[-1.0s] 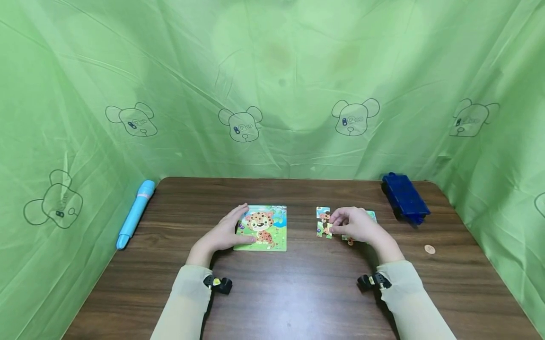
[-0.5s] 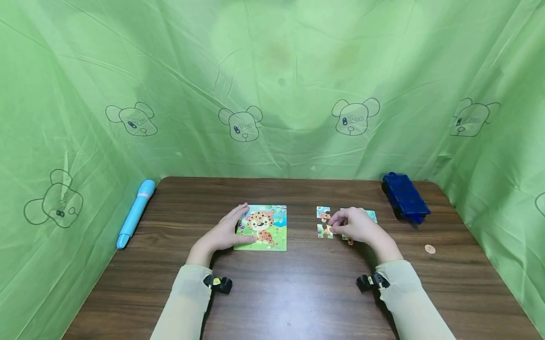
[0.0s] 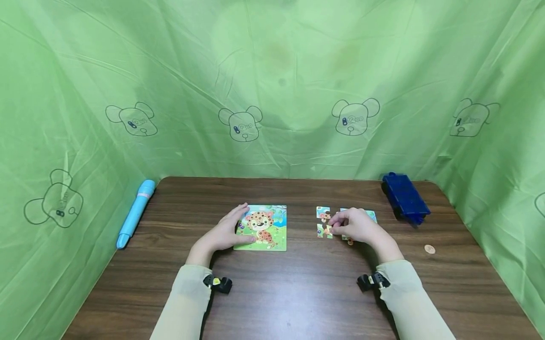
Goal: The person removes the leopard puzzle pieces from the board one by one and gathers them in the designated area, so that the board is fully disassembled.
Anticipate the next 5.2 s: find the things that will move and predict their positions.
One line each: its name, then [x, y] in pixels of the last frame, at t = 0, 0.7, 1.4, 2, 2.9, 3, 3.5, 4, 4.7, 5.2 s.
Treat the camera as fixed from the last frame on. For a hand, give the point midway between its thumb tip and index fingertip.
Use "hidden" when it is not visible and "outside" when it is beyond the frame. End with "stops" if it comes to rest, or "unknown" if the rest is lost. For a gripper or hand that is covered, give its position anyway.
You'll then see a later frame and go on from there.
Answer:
right hand: [330, 230] [330, 227] [305, 223] [281, 236] [275, 240] stops

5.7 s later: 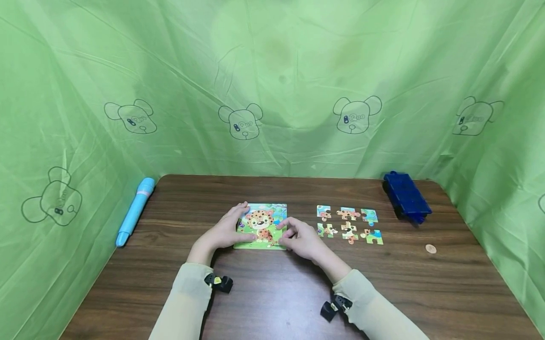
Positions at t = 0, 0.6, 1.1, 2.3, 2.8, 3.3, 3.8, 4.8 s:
green corner puzzle piece with leopard tail: [278, 239] [278, 239] [277, 234] [362, 230] [376, 255] [379, 258] [380, 259] hidden
right hand: [277, 237] [277, 236] [279, 233] [367, 229] [382, 255] [386, 258] [387, 259] [314, 229]

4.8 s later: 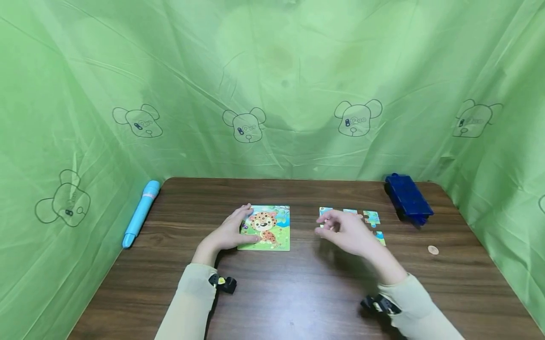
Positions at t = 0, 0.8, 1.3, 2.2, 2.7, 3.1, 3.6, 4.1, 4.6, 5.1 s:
right hand: [317, 230] [273, 232] [269, 240] [269, 242] [269, 241] [269, 242] [269, 239] stops

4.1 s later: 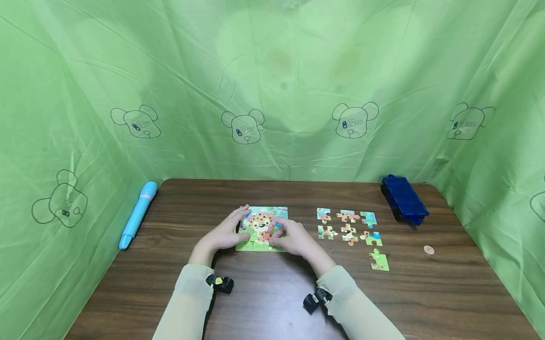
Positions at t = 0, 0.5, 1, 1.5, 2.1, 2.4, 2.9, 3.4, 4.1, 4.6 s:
puzzle piece with leopard body: [263, 240] [263, 240] [264, 239] [274, 232] [325, 226] [349, 233] [352, 250] [353, 257] stops
right hand: [268, 239] [268, 239] [268, 236] [280, 229] [334, 224] [359, 231] [362, 248] [361, 254] stops

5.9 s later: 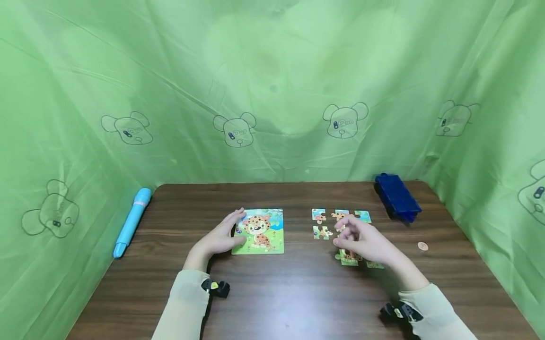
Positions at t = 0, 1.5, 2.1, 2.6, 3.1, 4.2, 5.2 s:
green grass corner puzzle piece: [241, 247] [241, 247] [243, 244] [243, 244] [243, 242] [243, 240] [259, 229]
right hand: [334, 238] [245, 243] [246, 246] [246, 245] [248, 242] [249, 239] [262, 226]

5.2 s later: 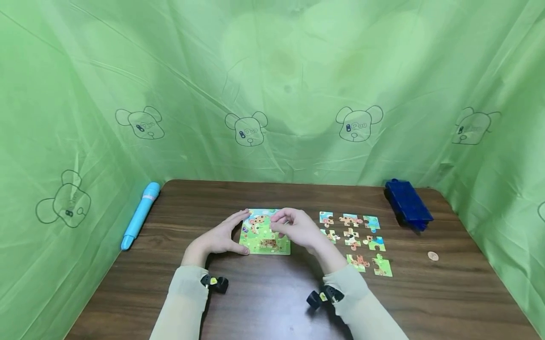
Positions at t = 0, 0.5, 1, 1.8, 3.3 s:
green grass corner puzzle piece: [267, 230] [300, 230] [323, 242] [330, 253] [330, 257]
right hand: [270, 227] [300, 222] [325, 238] [334, 250] [335, 257]

